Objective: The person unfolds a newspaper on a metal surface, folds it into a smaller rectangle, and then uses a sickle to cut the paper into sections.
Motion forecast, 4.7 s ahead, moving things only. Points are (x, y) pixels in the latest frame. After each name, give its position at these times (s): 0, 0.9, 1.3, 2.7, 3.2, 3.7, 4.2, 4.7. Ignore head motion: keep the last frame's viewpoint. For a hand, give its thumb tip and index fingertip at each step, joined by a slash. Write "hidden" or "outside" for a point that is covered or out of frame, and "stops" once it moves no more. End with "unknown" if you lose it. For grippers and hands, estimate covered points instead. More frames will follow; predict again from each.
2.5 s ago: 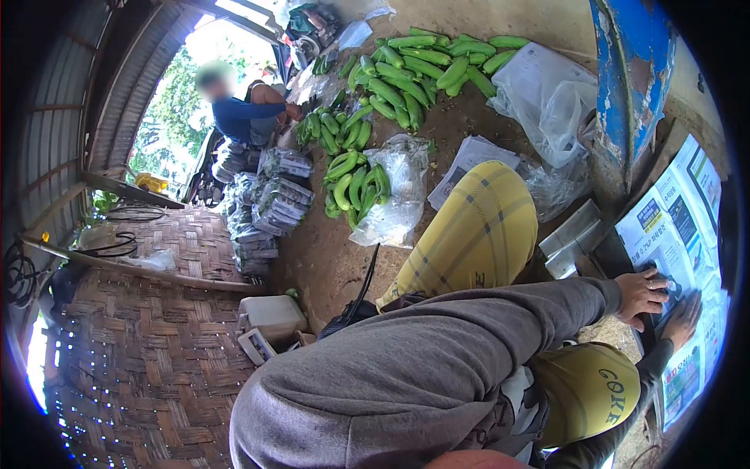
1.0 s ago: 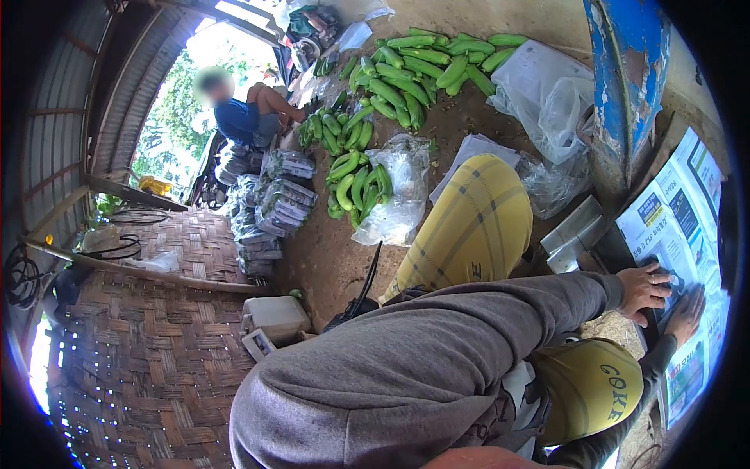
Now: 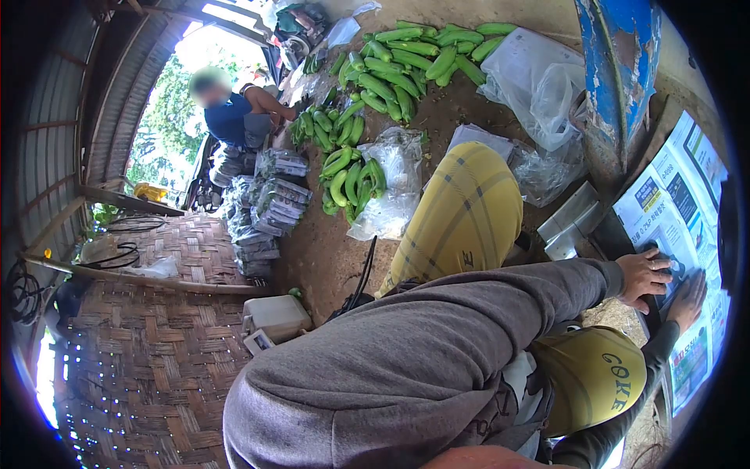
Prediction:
newspaper with colorful ads and a maroon panel: (687, 244) (687, 245) (697, 237) (705, 269) (708, 275) (709, 284) (700, 284) (696, 280)
left hand: (643, 312)/(662, 292) (643, 312)/(662, 292) (644, 310)/(665, 294) (653, 305)/(669, 290) (655, 302)/(669, 292) (648, 301)/(667, 293) (636, 297)/(649, 296) (634, 314)/(646, 304)

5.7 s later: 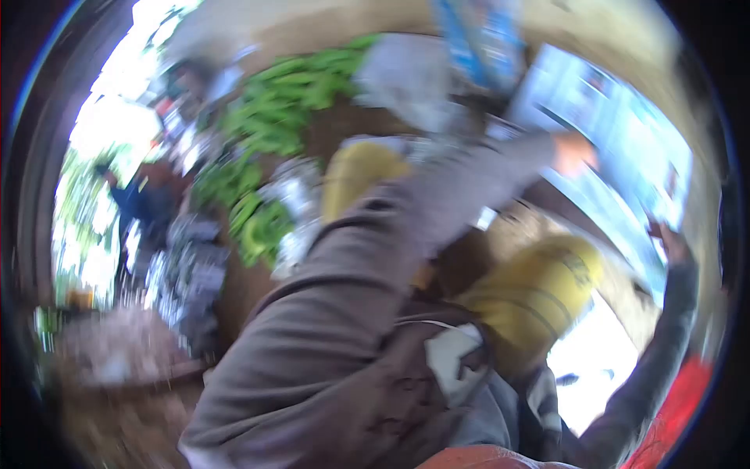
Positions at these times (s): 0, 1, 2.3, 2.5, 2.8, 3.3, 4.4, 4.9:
left hand: (576, 172)/(590, 170) (600, 138)/(613, 130) (588, 183)/(594, 167) (588, 180)/(594, 167) unknown
right hand: (664, 229)/(652, 221) (657, 259)/(654, 264) (658, 257)/(657, 264) (657, 256)/(655, 263) (658, 255)/(657, 263) (660, 252)/(663, 261) (592, 176)/(607, 161) (648, 225)/(661, 214)

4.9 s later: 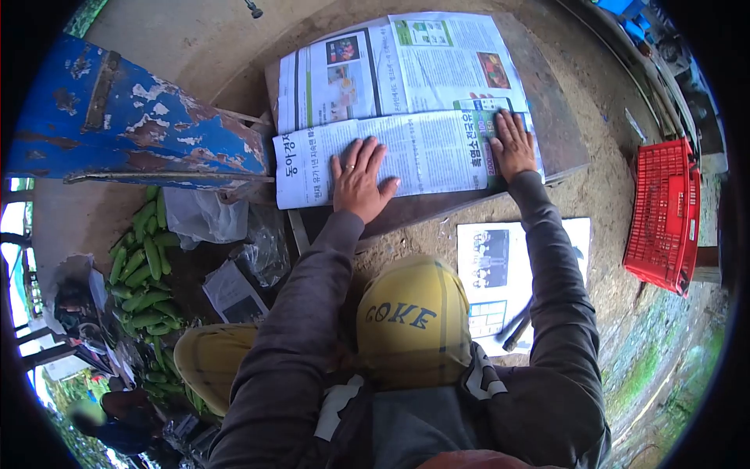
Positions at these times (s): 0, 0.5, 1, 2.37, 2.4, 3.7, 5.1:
newspaper with colorful ads and a maroon panel: (404, 113) (403, 116) (411, 118) (421, 143) (421, 141) (417, 140) (408, 139)
left hand: (394, 180)/(382, 148) (394, 198)/(383, 152) (395, 196)/(398, 163) (394, 166)/(398, 158) (393, 158)/(398, 148) (401, 133)/(404, 117) (408, 157)/(397, 128)
right hand: (492, 139)/(499, 114) (444, 201)/(432, 168) (444, 187)/(433, 176) (488, 141)/(476, 123) (497, 134)/(486, 117) (466, 125)/(465, 122) (463, 127)/(465, 117)

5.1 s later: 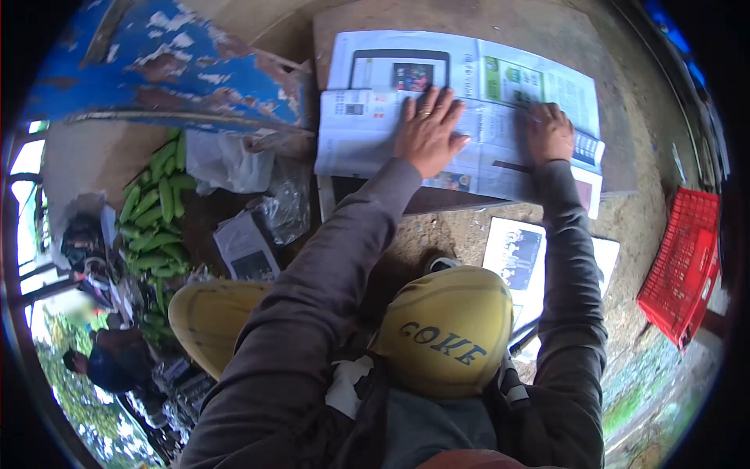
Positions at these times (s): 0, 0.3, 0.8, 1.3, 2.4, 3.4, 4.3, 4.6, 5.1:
newspaper with colorful ads and a maroon panel: (469, 117) (471, 119) (469, 112) (467, 108) (463, 142) (463, 153) (476, 152) (480, 153) (462, 152)
left hand: (467, 138)/(461, 103) (467, 138)/(461, 104) (468, 139)/(460, 102) (467, 139)/(459, 101) (459, 135)/(446, 123) (422, 188)/(406, 164) (438, 153)/(434, 120) (438, 155)/(434, 121) (444, 160)/(432, 120)
right hand: (530, 119)/(533, 109) (488, 107)/(496, 85) (472, 55)/(476, 33) (473, 56)/(476, 36) (483, 132)/(488, 128) (472, 179)/(474, 168) (474, 169)/(482, 144) (475, 140)/(494, 108) (477, 146)/(494, 110)

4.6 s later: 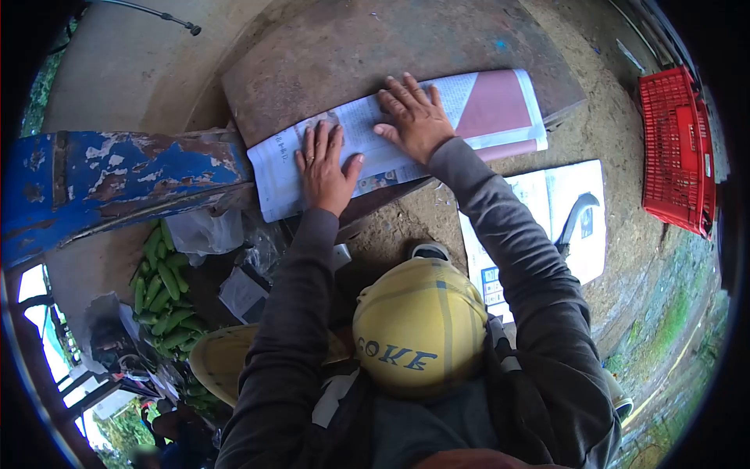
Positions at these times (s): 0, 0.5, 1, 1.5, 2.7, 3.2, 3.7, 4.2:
newspaper with colorful ads and a maroon panel: (393, 138) (375, 145) (391, 140) (392, 137) (415, 125) (446, 86) (449, 75) (437, 88)
curved sickle: (566, 232) (566, 232) (566, 232) (566, 232) (566, 232) (572, 245) (580, 248) (580, 303)
left hand: (357, 157)/(340, 129) (361, 160)/(335, 130) (365, 163)/(338, 131) (363, 163)/(338, 132) (420, 196)/(429, 199) (410, 119)/(422, 117) (398, 101)/(416, 98) (414, 115)/(410, 114)
right hand: (378, 129)/(387, 91) (388, 133)/(389, 92) (406, 116)/(415, 80) (478, 87)/(478, 66) (465, 127)/(463, 129) (542, 268)/(563, 269) (550, 264)/(552, 266) (602, 334)/(608, 320)

